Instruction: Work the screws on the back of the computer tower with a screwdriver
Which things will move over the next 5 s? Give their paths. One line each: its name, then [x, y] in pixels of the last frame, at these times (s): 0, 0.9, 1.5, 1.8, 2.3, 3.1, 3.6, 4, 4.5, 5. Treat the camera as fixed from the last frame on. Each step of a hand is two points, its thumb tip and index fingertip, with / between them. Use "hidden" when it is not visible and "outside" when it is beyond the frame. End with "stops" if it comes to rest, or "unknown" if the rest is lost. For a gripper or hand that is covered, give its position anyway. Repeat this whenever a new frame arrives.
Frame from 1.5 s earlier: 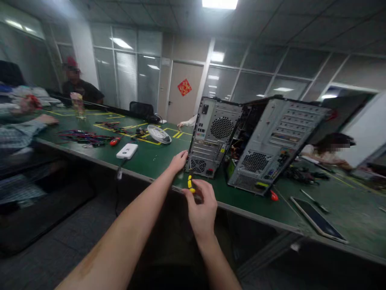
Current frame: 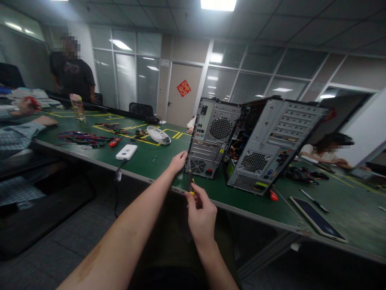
black and yellow screwdriver: [191, 183] [192, 180] [191, 181] [187, 181] [188, 181] [188, 179] [189, 179] [188, 181] stops
right hand: [188, 192]/[188, 184] [192, 190]/[187, 181] [190, 191]/[186, 182] [186, 192]/[186, 184] [186, 191]/[186, 183] [186, 189]/[187, 182] [186, 189]/[187, 183] [184, 192]/[183, 182] [180, 192]/[180, 181] [183, 192]/[185, 182]

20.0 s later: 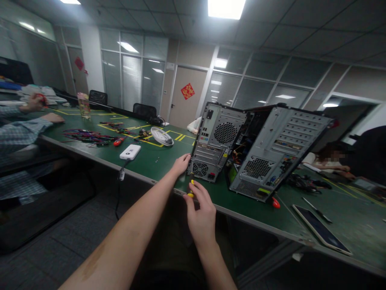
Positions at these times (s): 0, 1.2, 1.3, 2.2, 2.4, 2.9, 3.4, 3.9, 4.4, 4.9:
right hand: [188, 194]/[187, 183] [186, 192]/[186, 185] [186, 192]/[186, 184] [189, 194]/[188, 185] [188, 193]/[188, 186] [187, 195]/[187, 187] [189, 194]/[189, 186] [193, 191]/[193, 185] stops

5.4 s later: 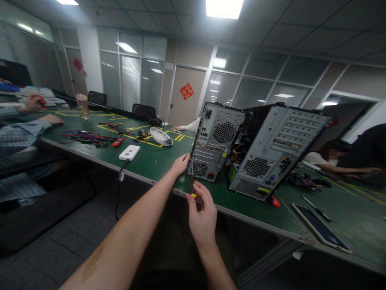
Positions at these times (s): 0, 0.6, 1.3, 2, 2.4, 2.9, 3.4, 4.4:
right hand: [190, 193]/[190, 184] [194, 193]/[195, 187] [199, 190]/[201, 186] [199, 190]/[200, 185] [199, 189]/[201, 185] [185, 189]/[189, 187] [189, 183]/[192, 179] [195, 185]/[194, 183]

